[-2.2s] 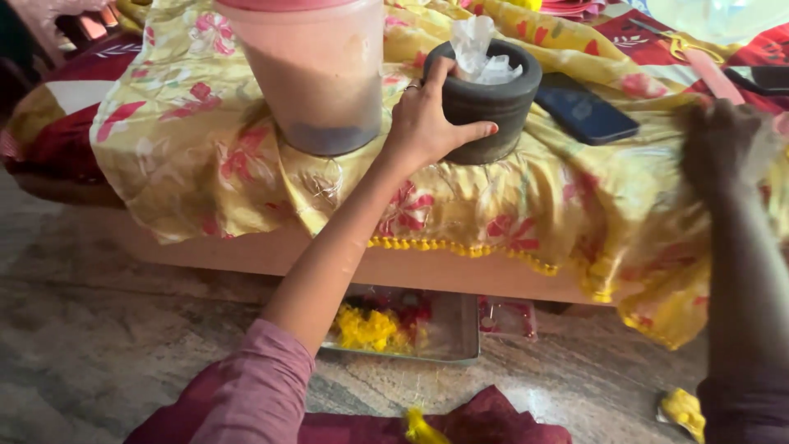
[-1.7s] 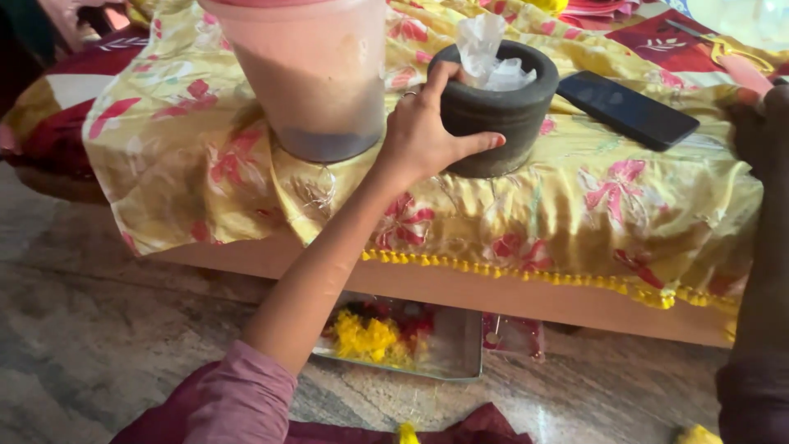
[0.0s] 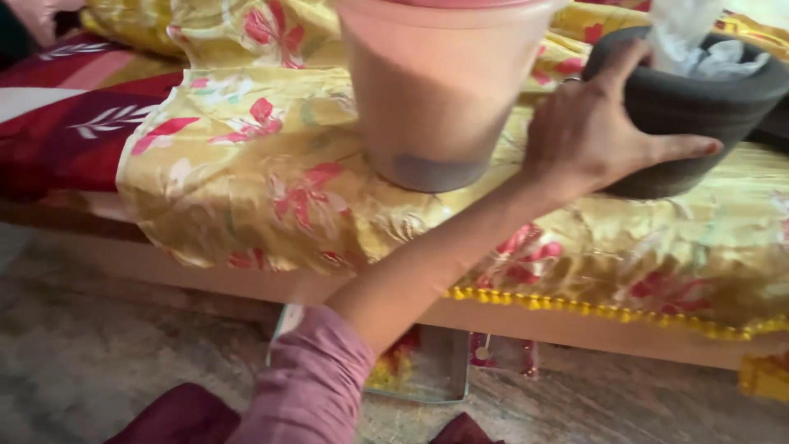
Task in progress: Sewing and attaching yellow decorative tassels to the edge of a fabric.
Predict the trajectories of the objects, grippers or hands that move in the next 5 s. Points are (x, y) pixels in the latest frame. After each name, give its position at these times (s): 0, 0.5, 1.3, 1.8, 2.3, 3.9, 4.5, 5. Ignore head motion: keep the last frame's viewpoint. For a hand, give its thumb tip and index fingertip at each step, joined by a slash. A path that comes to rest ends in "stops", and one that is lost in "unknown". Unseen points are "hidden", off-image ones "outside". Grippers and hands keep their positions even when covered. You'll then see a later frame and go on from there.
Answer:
translucent plastic container with pink lid: (438, 89) (438, 89) (454, 94) (324, 85) (245, 68) hidden hidden hidden
dark stone mortar: (681, 113) (715, 112) (624, 116) stops
yellow floral fabric: hidden (607, 241) (551, 222) (536, 213) (553, 194) (511, 196) (525, 193) (460, 218)
left hand: (706, 153)/(658, 66) (762, 160)/(689, 40) (256, 121)/(237, 116) (248, 98)/(242, 101) (249, 93)/(240, 96) unknown

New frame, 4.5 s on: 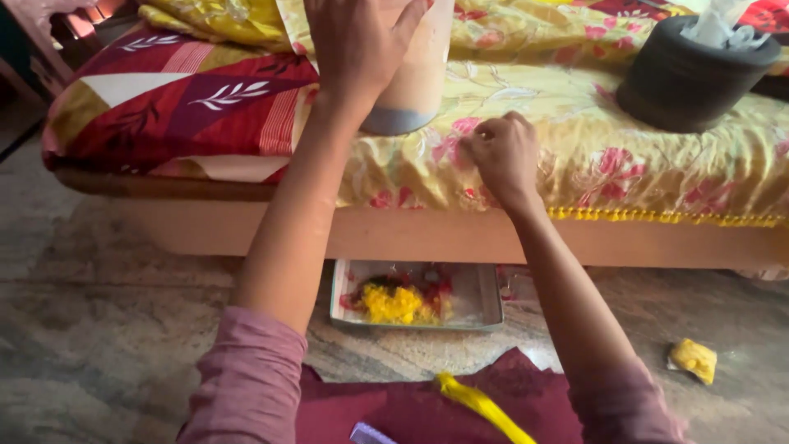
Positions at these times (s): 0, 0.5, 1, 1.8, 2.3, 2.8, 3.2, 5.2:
dark stone mortar: (695, 75) (695, 75) (695, 75) (653, 119) (475, 116) (459, 89) (453, 114) (453, 114)
yellow floral fabric: (579, 154) (575, 164) (575, 164) (537, 185) (531, 183) (549, 176) (554, 188) (540, 205)
right hand: (467, 138)/(483, 129) (517, 230)/(527, 239) unknown

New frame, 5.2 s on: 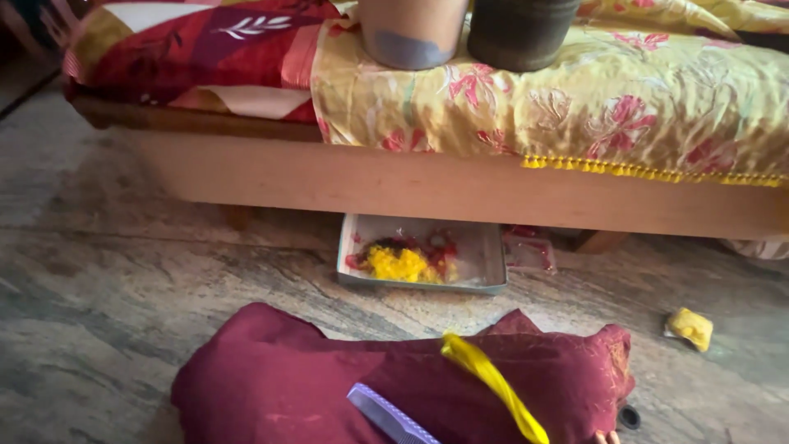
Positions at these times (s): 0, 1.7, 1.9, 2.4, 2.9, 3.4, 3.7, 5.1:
yellow thread bundle on a needle: (497, 382) (497, 382) (488, 332) (501, 282) (496, 254) (492, 237) stops

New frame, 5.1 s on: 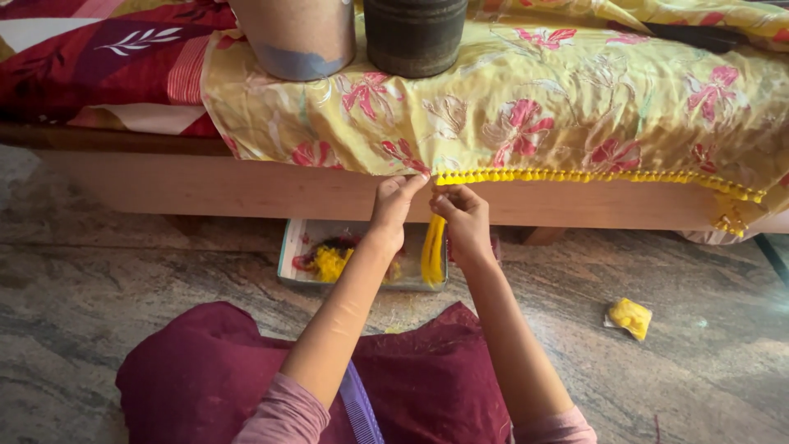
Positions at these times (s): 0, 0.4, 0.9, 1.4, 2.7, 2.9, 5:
yellow floral fabric: (499, 105) (499, 106) (499, 107) (500, 107) (488, 91) (494, 96) (501, 92)
yellow thread bundle on a needle: (433, 249) (434, 250) (423, 254) (435, 254) (432, 231) (435, 226) (488, 69)
left hand: (423, 175)/(428, 180) (421, 176)/(426, 183) (421, 177)/(423, 183) (421, 179)/(420, 185) (440, 173)/(440, 155) (439, 172)/(446, 163) (428, 165)/(447, 164)
right hand: (437, 196)/(435, 189) (436, 198)/(434, 192) (432, 196)/(431, 193) (434, 200)/(434, 193) (453, 153)/(455, 154) (449, 148)/(451, 144) unknown

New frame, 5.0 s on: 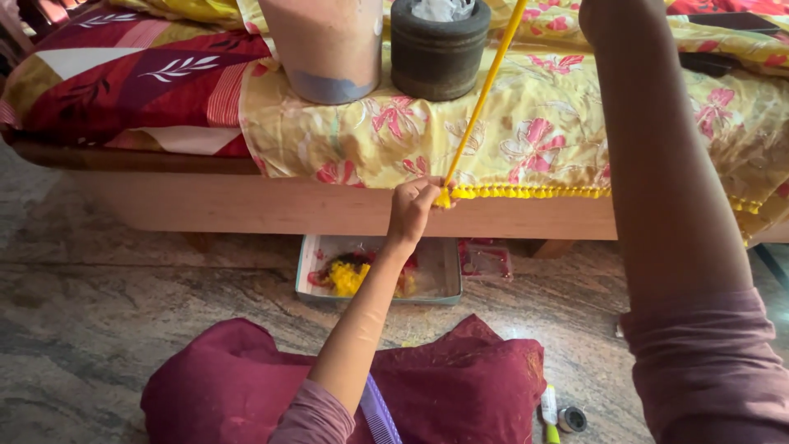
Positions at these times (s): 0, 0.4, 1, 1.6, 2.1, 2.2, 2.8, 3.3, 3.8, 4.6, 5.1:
yellow floral fabric: (512, 123) (514, 120) (541, 132) stops
yellow thread bundle on a needle: (486, 92) (505, 97) (461, 381) (476, 372) (466, 307) (482, 301) (521, 348) (478, 365) (484, 366) (487, 359) (463, 347)
purple comb: (380, 414) (380, 414) (380, 414) (380, 414) (405, 387) (409, 386) (515, 366) (552, 364) (540, 367) (472, 441) (472, 441)
left hand: (436, 185)/(453, 184) (438, 188)/(439, 175) (407, 265)/(407, 244) (474, 354)/(480, 345) (495, 272)/(506, 266) (515, 266)/(525, 262) (472, 364)/(478, 367) (419, 380)/(425, 367) (426, 382)/(432, 370) (439, 336)/(446, 328) (462, 323)/(466, 319)

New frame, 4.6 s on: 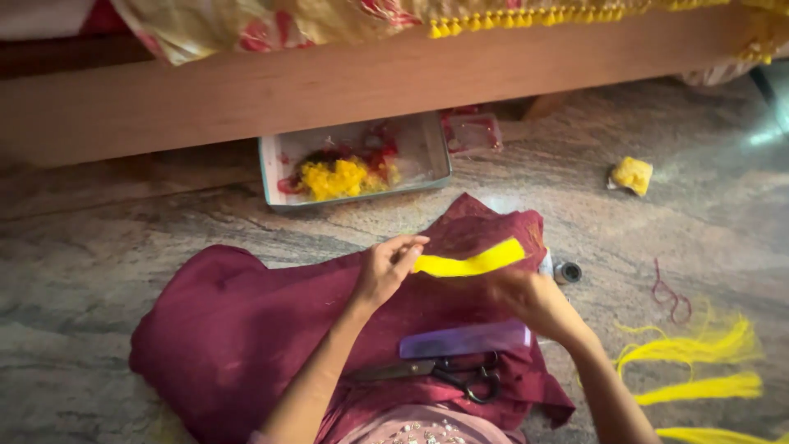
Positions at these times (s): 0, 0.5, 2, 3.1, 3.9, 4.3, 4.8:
yellow thread bundle on a needle: (469, 264) (440, 254) (490, 148) (489, 137) (483, 157) (489, 162) (483, 157)
left hand: (415, 248)/(421, 240) (436, 228)/(441, 224) (466, 120)/(460, 106) (508, 159)/(503, 147) (491, 231)/(484, 231) (483, 222)/(480, 216) (495, 215)/(498, 182)
right hand: (492, 302)/(494, 298) (444, 186)/(441, 185) (542, 48)/(538, 47) (521, 54)/(517, 57) (524, 52)/(521, 53) (522, 50)/(519, 52) (507, 56)/(507, 60)

